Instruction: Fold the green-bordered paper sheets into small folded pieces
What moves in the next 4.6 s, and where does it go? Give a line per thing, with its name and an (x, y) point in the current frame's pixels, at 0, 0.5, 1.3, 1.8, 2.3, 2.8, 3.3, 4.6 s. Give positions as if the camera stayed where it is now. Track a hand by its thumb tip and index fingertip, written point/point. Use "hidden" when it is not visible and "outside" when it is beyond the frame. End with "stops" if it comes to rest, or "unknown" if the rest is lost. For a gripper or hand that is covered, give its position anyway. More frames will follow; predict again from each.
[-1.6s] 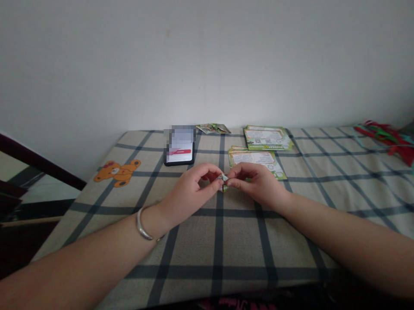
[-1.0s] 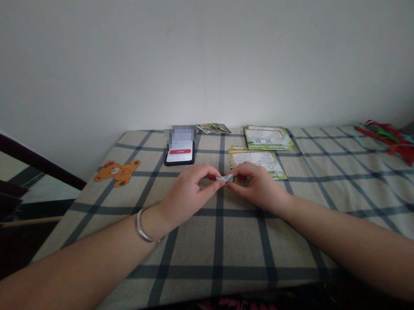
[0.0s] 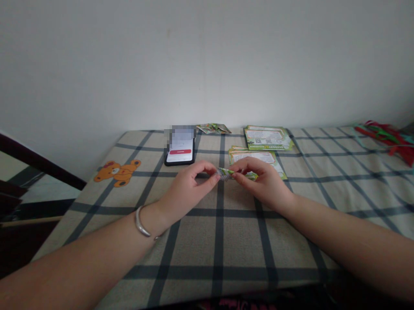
small folded green-bordered paper: (228, 174) (226, 179) stops
left hand: (218, 176)/(218, 175) (219, 180)/(220, 182) (222, 184)/(224, 177) (224, 184)/(222, 185) (219, 185)/(220, 187) (223, 185)/(222, 187) (221, 185)/(221, 187) (212, 177)/(215, 175)
right hand: (233, 174)/(231, 175) (233, 180)/(233, 182) (232, 181)/(229, 182) (229, 186)/(226, 185) (233, 185)/(229, 187) (226, 188)/(224, 185) (231, 187)/(228, 185) (242, 176)/(233, 179)

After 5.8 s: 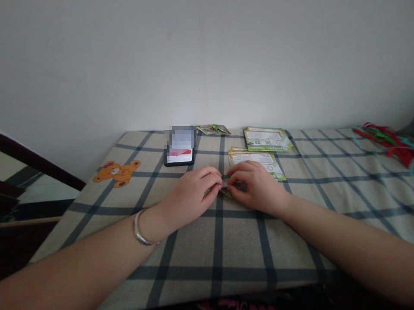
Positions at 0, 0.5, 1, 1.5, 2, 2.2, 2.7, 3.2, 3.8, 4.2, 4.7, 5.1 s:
left hand: (219, 187)/(223, 188) (216, 185)/(216, 186) (218, 188)/(216, 182) (220, 196)/(217, 192) (220, 195)/(218, 189) (220, 194)/(215, 189) (220, 190)/(212, 190) (221, 191)/(213, 191) (219, 191)/(212, 189) stops
right hand: (230, 188)/(230, 188) (233, 193)/(236, 186) (231, 188)/(236, 186) (232, 191)/(229, 189) (231, 195)/(233, 189) (230, 195)/(234, 191) (229, 190)/(237, 191) (227, 190)/(229, 190) (225, 190)/(229, 189) (224, 191)/(229, 189) stops

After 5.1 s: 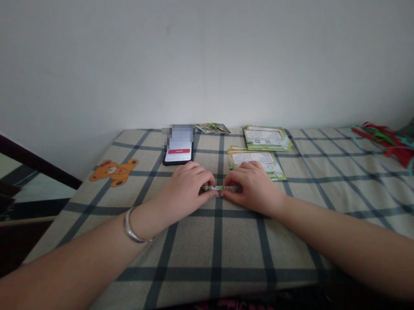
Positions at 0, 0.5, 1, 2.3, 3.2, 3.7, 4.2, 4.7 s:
small folded green-bordered paper: (220, 189) (220, 190) (221, 191) (221, 181) (224, 174) (231, 146) (215, 126) (216, 126)
left hand: (216, 193)/(211, 187) (217, 193)/(212, 187) (214, 197)/(213, 192) (212, 181)/(210, 184) (209, 180)/(210, 175) (208, 179)/(213, 167) (212, 185)/(214, 184) (214, 189)/(217, 185)
right hand: (222, 193)/(228, 188) (223, 195)/(228, 186) (227, 195)/(231, 191) (233, 182)/(226, 182) (241, 175)/(231, 169) (245, 148)/(240, 146) (229, 134)/(229, 139) (239, 146)/(235, 141)

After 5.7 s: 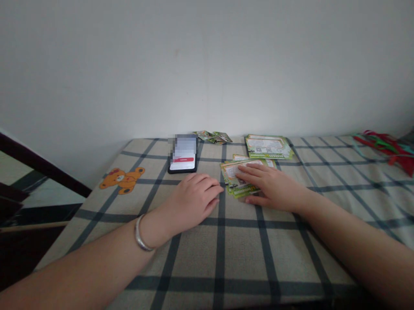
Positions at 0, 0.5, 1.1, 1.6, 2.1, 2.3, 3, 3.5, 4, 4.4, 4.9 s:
green-bordered printed paper sheet: (249, 177) (242, 182) (241, 184) (239, 189) (237, 192) (237, 198) (236, 207) (233, 201) (232, 202) (236, 204) (238, 206)
left hand: (217, 198)/(223, 192) (217, 198)/(224, 180) (216, 197)/(223, 181) (219, 205)/(223, 194) (226, 212)/(224, 198) (218, 199)/(223, 184) (219, 196)/(220, 182) (218, 198)/(213, 184) (217, 199)/(211, 188) (219, 198)/(218, 193) (220, 198)/(222, 185)
right hand: (246, 199)/(236, 175) (242, 203)/(230, 187) (237, 209)/(231, 177) (246, 209)/(229, 188) (249, 213)/(235, 215) (251, 218)/(238, 224) (241, 202)/(241, 204) (237, 189)/(243, 191) (234, 190)/(239, 184) (235, 200)/(235, 187) (236, 194)/(239, 192)

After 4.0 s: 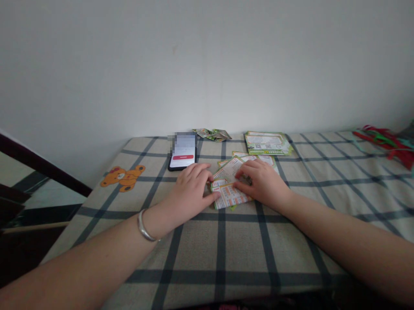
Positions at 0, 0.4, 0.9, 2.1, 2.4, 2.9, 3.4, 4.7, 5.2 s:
green-bordered printed paper sheet: (231, 194) (234, 196) (235, 199) (231, 184) (231, 183) (230, 183) stops
left hand: (217, 194)/(211, 183) (219, 193)/(218, 188) (220, 193)/(222, 180) (214, 178)/(214, 172) (213, 177)/(211, 170) (212, 176)/(210, 173) (212, 178)/(211, 177) stops
right hand: (234, 185)/(238, 179) (234, 194)/(235, 182) (235, 189)/(239, 187) (242, 175)/(244, 169) (243, 174)/(245, 168) (243, 174)/(247, 171) (241, 175)/(244, 174) stops

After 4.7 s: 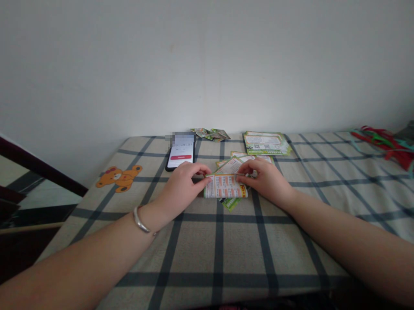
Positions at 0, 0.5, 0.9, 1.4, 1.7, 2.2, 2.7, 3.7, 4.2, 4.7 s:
left hand: (209, 178)/(210, 175) (210, 178)/(209, 178) (210, 179)/(209, 179) (210, 179)/(208, 178) (209, 180)/(209, 179) (209, 180)/(209, 173) (214, 182)/(215, 182) (214, 187)/(213, 187) (220, 192)/(211, 188) (216, 192)/(214, 186)
right hand: (238, 177)/(239, 177) (239, 177)/(240, 177) (238, 177)/(240, 178) (238, 178)/(239, 178) (237, 177)/(239, 178) (237, 178)/(238, 178) (237, 179)/(231, 185) (230, 194)/(232, 188) (230, 194)/(232, 187) (229, 196)/(225, 197)

